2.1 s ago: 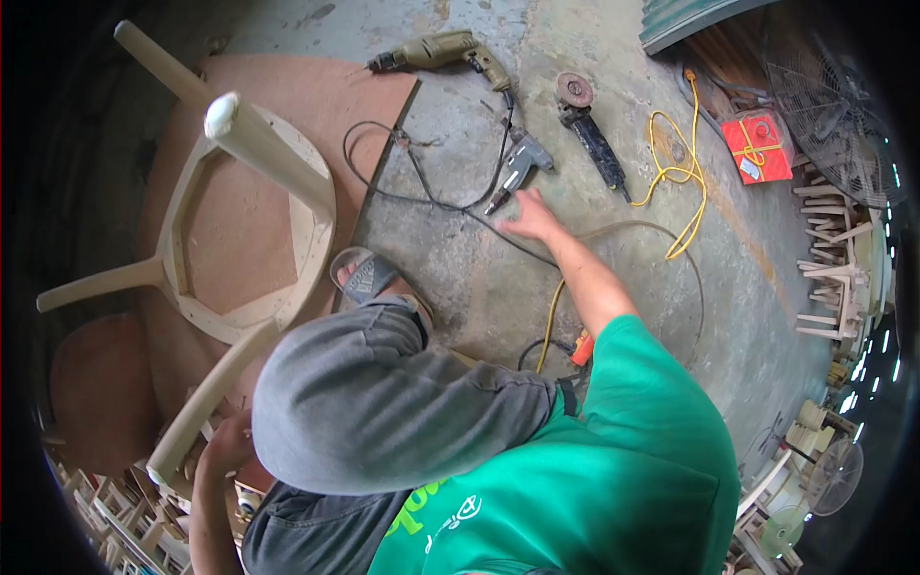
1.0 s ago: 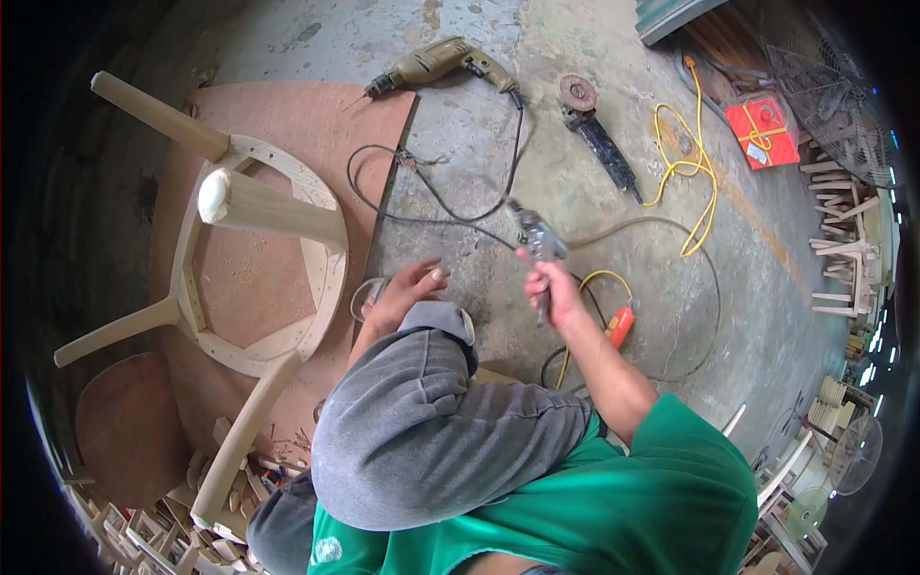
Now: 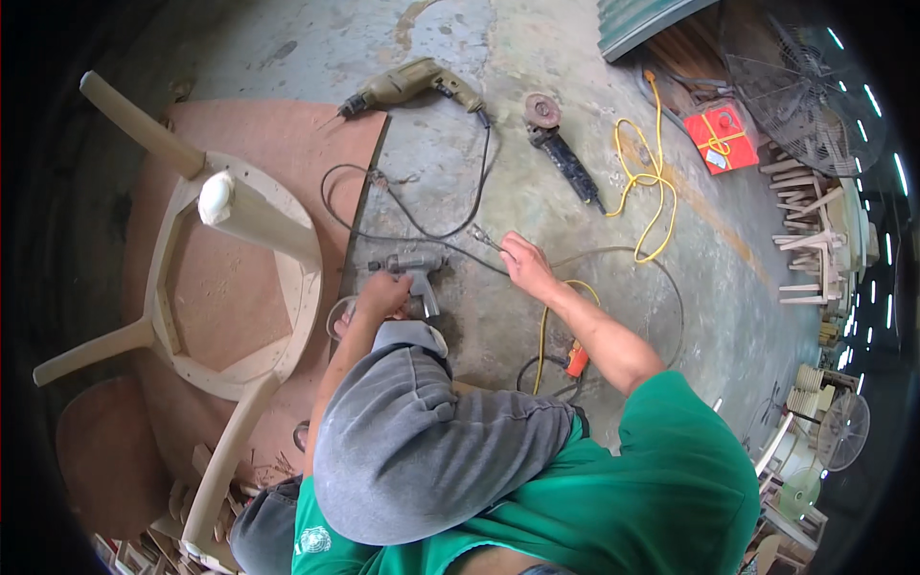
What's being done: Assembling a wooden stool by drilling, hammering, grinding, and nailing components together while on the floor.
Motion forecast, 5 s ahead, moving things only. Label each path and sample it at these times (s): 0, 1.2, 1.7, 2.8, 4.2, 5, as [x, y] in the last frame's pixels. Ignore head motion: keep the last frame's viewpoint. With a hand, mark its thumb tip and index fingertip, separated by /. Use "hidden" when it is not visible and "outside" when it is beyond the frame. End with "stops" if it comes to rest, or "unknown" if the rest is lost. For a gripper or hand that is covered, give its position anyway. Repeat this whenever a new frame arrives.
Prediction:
silver pneumatic screwdriver: [417, 270] [608, 195] [773, 252] [492, 93] [381, 311] [332, 277]
wooden stool frame: [237, 259] [237, 259] [237, 259] [237, 259] [233, 293] [222, 276]
brown air hose with metal coupler: [561, 260] [564, 347] [474, 452] [403, 362] hidden [385, 362]
left hand: [409, 275]/[406, 286] [350, 264]/[376, 243] [397, 298]/[409, 273] [448, 314]/[444, 314] [221, 466]/[202, 451] unknown
right hand: [503, 259]/[501, 254] [579, 216]/[542, 183] [783, 277]/[590, 151] [477, 109]/[373, 161] [392, 300]/[403, 328] [333, 273]/[343, 292]

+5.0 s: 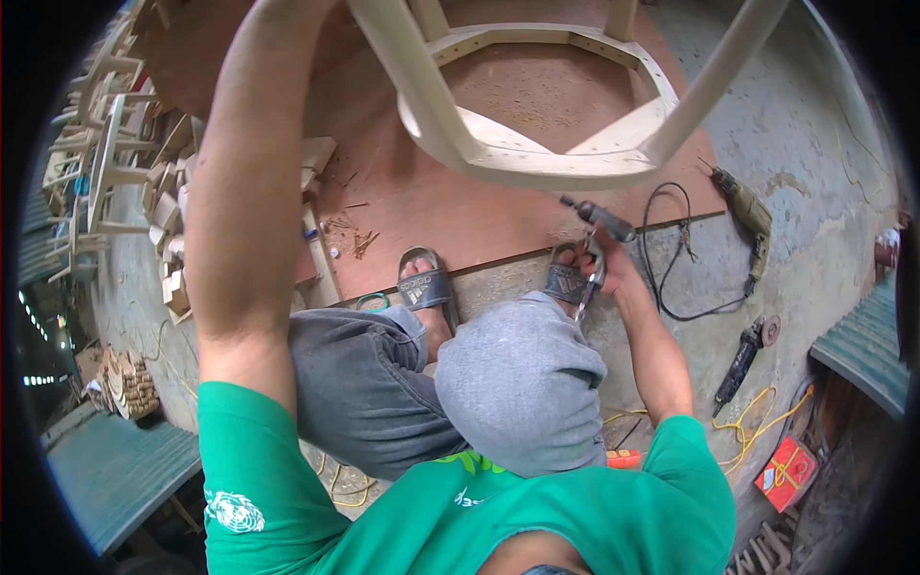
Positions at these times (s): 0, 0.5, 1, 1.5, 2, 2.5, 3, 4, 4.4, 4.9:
silver pneumatic screwdriver: [602, 226] [616, 292] [718, 223] [556, 169] [558, 157] [559, 145] [407, 144] [670, 213] [644, 132] [670, 196]
wooden stool frame: [532, 108] [526, 100] [519, 99] [548, 78] [537, 76] hidden hidden [497, 90] [509, 81] [501, 81]
brown air hose with metal coupler: [579, 316] [593, 411] [618, 318] [564, 294] [551, 223] [512, 244] [410, 277] [603, 337] [566, 273] [594, 313]
right hand: [601, 223]/[586, 239] [623, 293]/[606, 307] [721, 224]/[702, 224] [551, 170]/[542, 183] [634, 111]/[619, 103] [567, 118]/[552, 127] [410, 114]/[405, 130] [667, 215]/[652, 221] [635, 124]/[624, 133] [668, 195]/[649, 204]

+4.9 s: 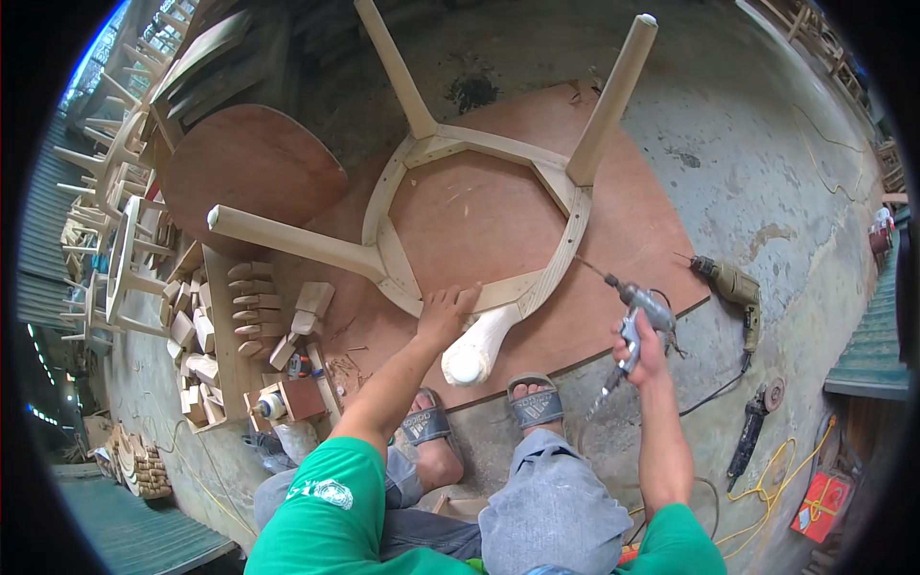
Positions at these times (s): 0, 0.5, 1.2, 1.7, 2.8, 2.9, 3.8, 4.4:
silver pneumatic screwdriver: [644, 308] [702, 379] [639, 287] [560, 351] [684, 307] [688, 335] [700, 451] [656, 387]
wooden stool frame: [474, 223] [483, 259] [485, 231] [475, 222] [466, 216] [463, 214] [445, 227] [445, 227]
brown air hose with metal coupler: [582, 434] [615, 468] [569, 403] [619, 506] [648, 440] [648, 440] hidden hidden
left hand: [467, 316]/[476, 286] [543, 362]/[536, 303] [482, 202]/[471, 117] [394, 295]/[353, 231] [365, 293]/[341, 234] [369, 277]/[345, 217] [596, 557]/[561, 543] outside
right hand: [642, 306]/[624, 320] [707, 383]/[680, 390] [627, 287]/[616, 302] [554, 365]/[546, 372] [686, 308]/[670, 314] [692, 335]/[673, 342] [672, 455]/[671, 443] [676, 386]/[677, 375]

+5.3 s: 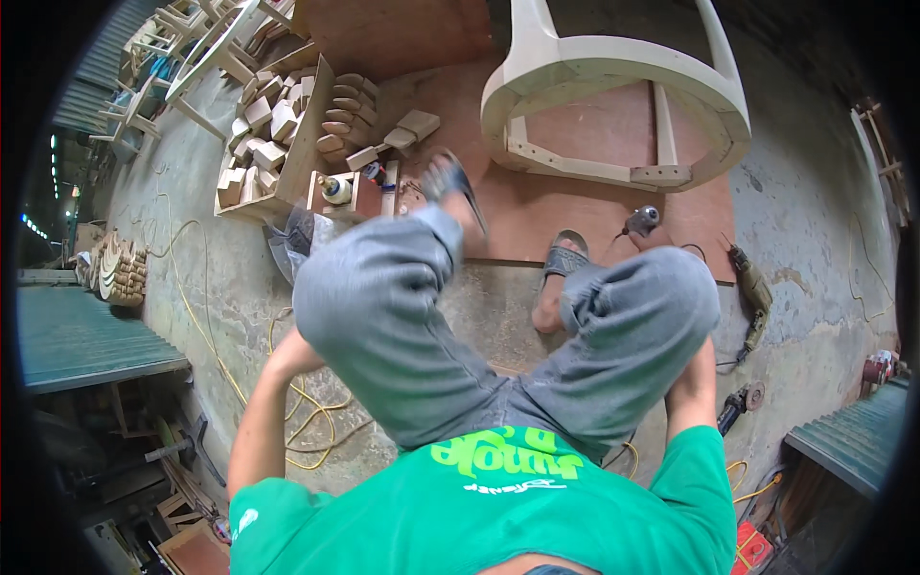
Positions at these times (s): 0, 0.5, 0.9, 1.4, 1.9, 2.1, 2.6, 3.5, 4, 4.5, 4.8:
silver pneumatic screwdriver: [643, 221] [632, 231] [639, 244] [649, 236] [637, 214] [637, 216] [634, 223] [594, 146] [592, 147] stops
wooden stool frame: [615, 93] [615, 93] [615, 93] [615, 93] [615, 93] [615, 93] [615, 93] [615, 93] [599, 98] [594, 100] [591, 109]
brown air hose with metal coupler: hidden hidden hidden hidden [645, 270] [644, 272] [647, 281] [652, 249] [647, 247] [644, 253] [647, 261]
small screw: hidden hidden [439, 174] [520, 199] [541, 167] [540, 167] [550, 172] [551, 147] stops
left hand: [349, 355]/[351, 344] [430, 171]/[427, 169] [435, 179]/[431, 174] [516, 202]/[519, 196] [540, 165]/[543, 167] [538, 166]/[542, 168] [551, 174]/[556, 173] [464, 158]/[471, 161] [473, 99]/[483, 96] stops
right hand: [635, 239]/[640, 237] [625, 241]/[630, 240] [629, 257]/[637, 258] [636, 248]/[639, 246] [621, 221]/[616, 218] [622, 222]/[616, 220] [616, 231]/[615, 228] [583, 158]/[588, 159] [581, 158]/[587, 153] [580, 163]/[583, 154] [576, 165]/[580, 154]

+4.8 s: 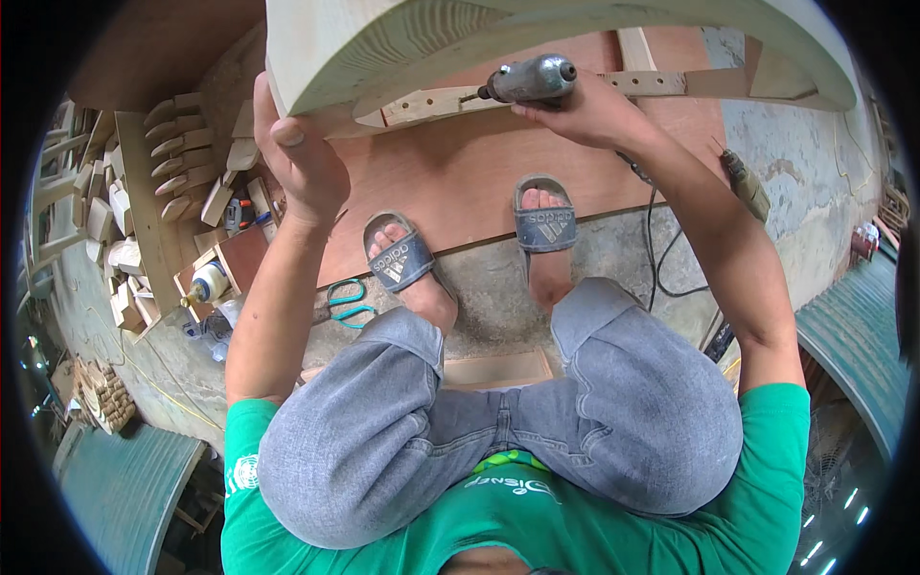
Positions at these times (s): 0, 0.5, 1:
wooden stool frame: [539, 29] [542, 19] [524, 14]
left hand: [267, 136]/[312, 64] [264, 143]/[312, 72] [245, 153]/[278, 72]

